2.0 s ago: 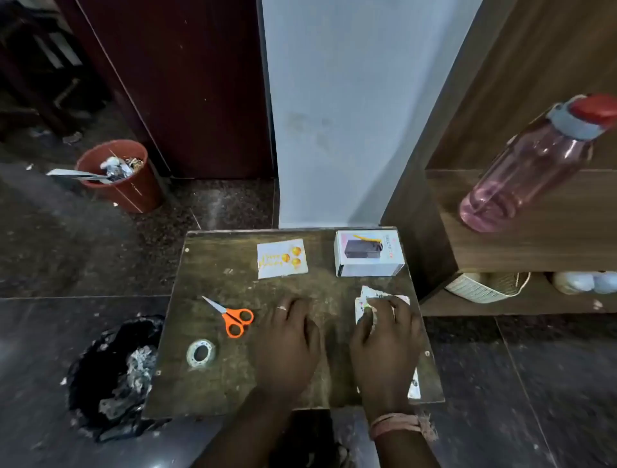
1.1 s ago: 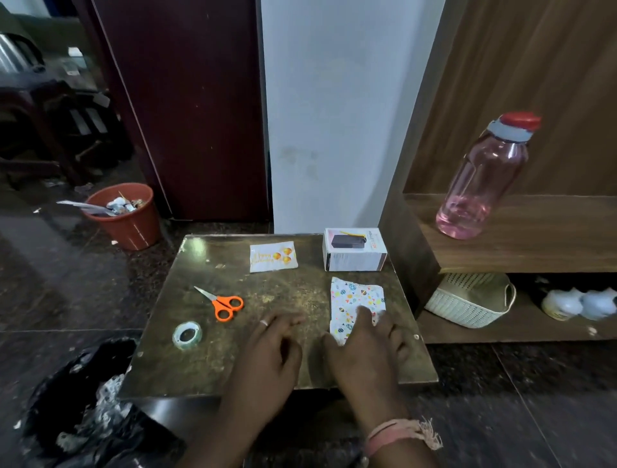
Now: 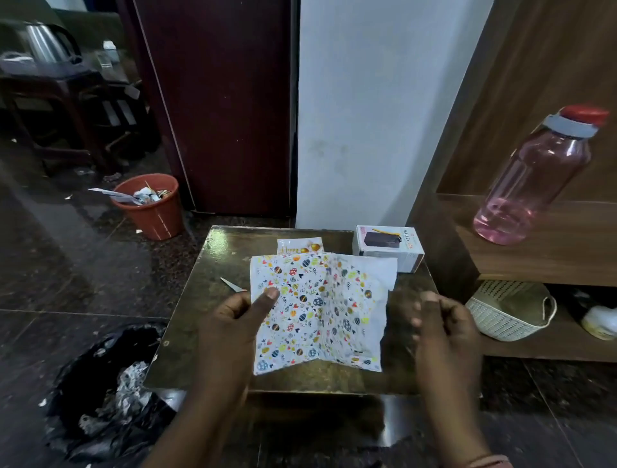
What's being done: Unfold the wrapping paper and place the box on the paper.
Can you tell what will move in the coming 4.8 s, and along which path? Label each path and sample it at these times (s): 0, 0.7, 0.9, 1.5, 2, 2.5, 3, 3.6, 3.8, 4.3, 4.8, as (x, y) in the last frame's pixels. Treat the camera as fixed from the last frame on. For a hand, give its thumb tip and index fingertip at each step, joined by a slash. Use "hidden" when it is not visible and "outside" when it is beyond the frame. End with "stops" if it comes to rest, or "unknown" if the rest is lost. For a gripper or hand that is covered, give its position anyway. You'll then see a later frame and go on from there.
patterned wrapping paper: (321, 311) (336, 300) (352, 324) (352, 322) (350, 341) (351, 338) (349, 339) (339, 333) stops
small white product box: (388, 247) (388, 247) (388, 247) (388, 247) (388, 247) (388, 247) (388, 247) (388, 247) (388, 247) (388, 247) (381, 229)
orange-handled scissors: (236, 288) (236, 288) (236, 288) (236, 288) (236, 288) (236, 288) (248, 291) (225, 281) stops
left hand: (276, 292)/(281, 293) (311, 304)/(321, 286) (319, 305)/(341, 302) (271, 292)/(283, 283) (260, 345)/(281, 318) (266, 313)/(265, 330) (241, 307)/(256, 294) (223, 290)/(226, 281) (286, 302)/(281, 285) (311, 316)/(288, 279) (297, 291)/(303, 269)
right hand: (429, 296)/(419, 302) (324, 312)/(342, 290) (337, 302)/(349, 286) (402, 307)/(406, 293) (385, 347)/(403, 306) (340, 349)/(350, 312) (336, 345)/(350, 308) (324, 339)/(335, 305) (344, 331)/(345, 304) (360, 305)/(379, 287) (346, 240)/(412, 209)

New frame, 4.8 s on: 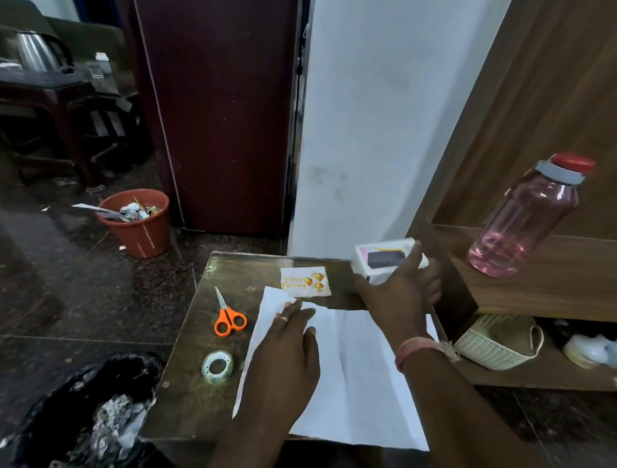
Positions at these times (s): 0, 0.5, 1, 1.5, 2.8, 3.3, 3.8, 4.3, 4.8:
patterned wrapping paper: (342, 371) (342, 371) (342, 371) (342, 371) (342, 371) (342, 371) (342, 371) (347, 376) (372, 408)
small white product box: (388, 262) (346, 344) (364, 309) (375, 322) (349, 316) (371, 315) (384, 347) (383, 364) (381, 362)
left hand: (308, 328)/(314, 304) (334, 350)/(350, 347) (369, 342)/(343, 297) (371, 346)/(355, 299) (325, 324)/(340, 307) (341, 328)/(343, 304) (297, 335)/(283, 305) (286, 337)/(279, 325) (328, 309)/(348, 314)
right hand: (354, 273)/(419, 245) (343, 402)/(397, 306) (372, 331)/(368, 302) (402, 320)/(367, 311) (368, 331)/(355, 313) (389, 330)/(382, 307) (410, 343)/(402, 348) (408, 361)/(393, 370) (396, 367)/(390, 370)

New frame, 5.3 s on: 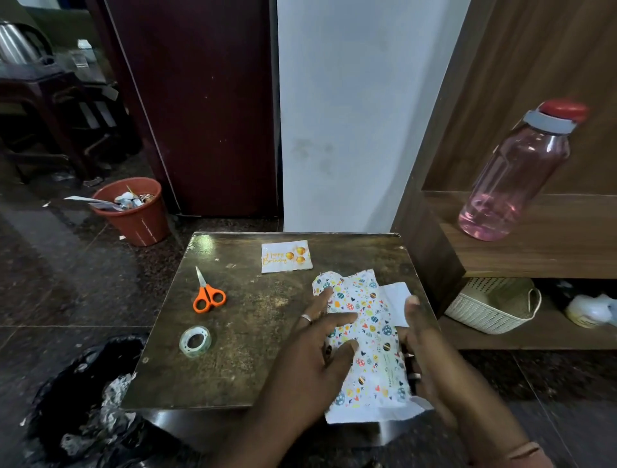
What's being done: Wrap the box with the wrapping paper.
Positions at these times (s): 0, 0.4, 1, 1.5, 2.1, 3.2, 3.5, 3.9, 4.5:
patterned wrapping paper: (366, 345) (364, 347) (360, 348) (334, 319) (329, 312) (322, 311) (322, 312) (327, 316) (305, 335)
small white product box: hidden hidden hidden (344, 301) (314, 314) (314, 317) (313, 316) (318, 322) hidden
left hand: (353, 340)/(359, 315) (360, 341)/(341, 288) (342, 332)/(336, 318) (315, 318)/(318, 304) (301, 324)/(267, 275) (282, 314)/(298, 304) (285, 312)/(299, 305) (283, 312)/(298, 304) (278, 317)/(286, 316)
right hand: (400, 289)/(365, 326) (370, 327)/(369, 345) (372, 327)/(369, 335) (334, 318)/(330, 301) (305, 332)/(314, 299) (312, 323)/(315, 306) (312, 320)/(312, 304) (376, 302)/(375, 286) (336, 341)/(335, 298)

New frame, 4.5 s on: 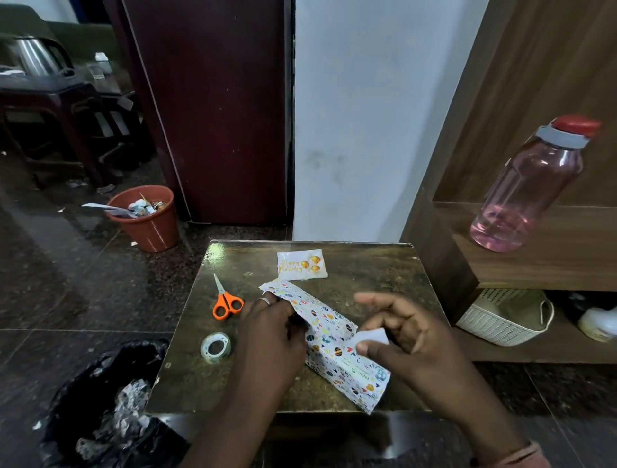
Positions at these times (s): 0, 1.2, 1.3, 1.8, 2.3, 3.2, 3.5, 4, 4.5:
patterned wrapping paper: (330, 343) (344, 340) (348, 346) (352, 354) (354, 361) (348, 362) (343, 358) (338, 357) (353, 354)
left hand: (298, 325)/(306, 324) (312, 315)/(292, 282) (322, 329)/(305, 283) (319, 314)/(312, 275) (315, 318)/(333, 312) (302, 323)/(324, 316) (287, 319)/(302, 290) (300, 297)/(294, 287) (330, 342)/(306, 303)
right hand: (359, 350)/(357, 306) (366, 340)/(360, 318) (369, 343)/(364, 325) (371, 338)/(367, 334) (368, 337)/(368, 339) (371, 360)/(371, 341) (374, 358)/(372, 340) (373, 363)/(372, 346) (408, 306)/(419, 332)

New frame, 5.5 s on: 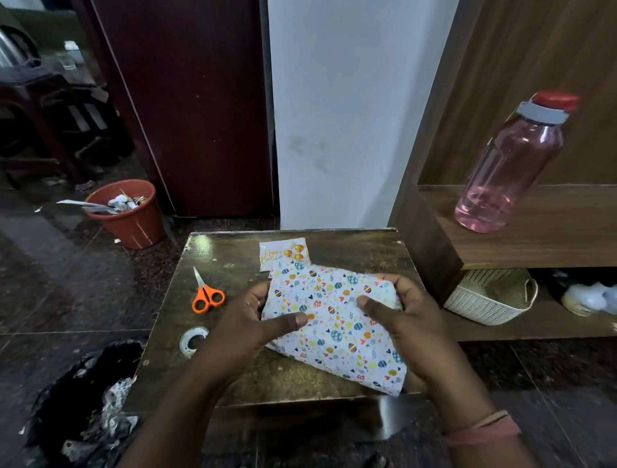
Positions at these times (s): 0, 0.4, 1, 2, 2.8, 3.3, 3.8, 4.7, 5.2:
patterned wrapping paper: (335, 323) (337, 276) (349, 289) stops
small white product box: hidden (350, 244) (320, 299) (329, 314) (326, 316) (329, 314) (330, 312) (332, 303) (331, 300)
left hand: (312, 328)/(299, 292) (291, 284)/(287, 291) (284, 276)/(318, 287) (282, 323)/(296, 315) (292, 364)/(307, 331) (290, 370)/(292, 354) (301, 359)/(296, 349) (303, 307)/(309, 312) (310, 296)/(301, 279)
right hand: (358, 300)/(364, 283) (365, 284)/(371, 273) (339, 305)/(336, 299) (359, 301)/(348, 303) (351, 319)/(337, 315) (344, 318)/(342, 307) (351, 314)/(345, 306) (342, 344)/(361, 343) (350, 334)/(362, 328)

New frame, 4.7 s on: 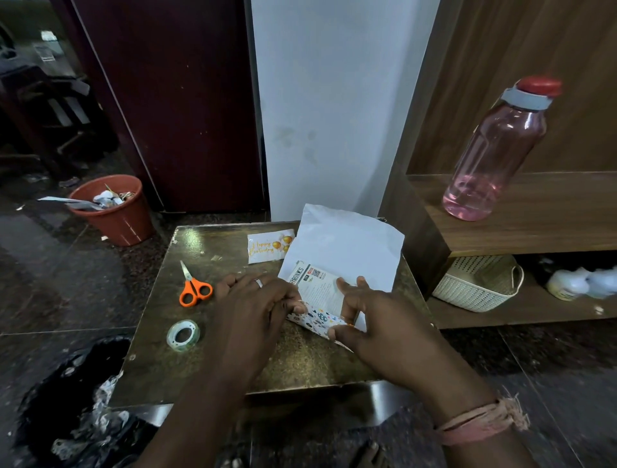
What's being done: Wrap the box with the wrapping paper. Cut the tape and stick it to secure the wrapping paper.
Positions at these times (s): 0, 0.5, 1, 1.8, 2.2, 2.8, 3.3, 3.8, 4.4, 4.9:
small white product box: (320, 292) (318, 289) (320, 288) (328, 293) (328, 292) (332, 295) (328, 297) (329, 296) (323, 303) (320, 307)
left hand: (291, 297)/(297, 302) (298, 285)/(288, 269) (288, 291)/(278, 286) (283, 287)/(273, 288) (290, 282)/(279, 275) (315, 293)/(308, 282) (295, 286)/(292, 285) (293, 284)/(292, 285) (268, 263)/(275, 266) (204, 342)/(174, 314)
right hand: (330, 332)/(348, 330) (338, 322)/(350, 316) (339, 322)/(340, 306) (347, 302)/(345, 275) (343, 326)/(341, 287) (330, 321)/(343, 287) (336, 312)/(344, 290) (340, 303)/(345, 287) (336, 300)/(341, 278) (333, 281)/(333, 277)

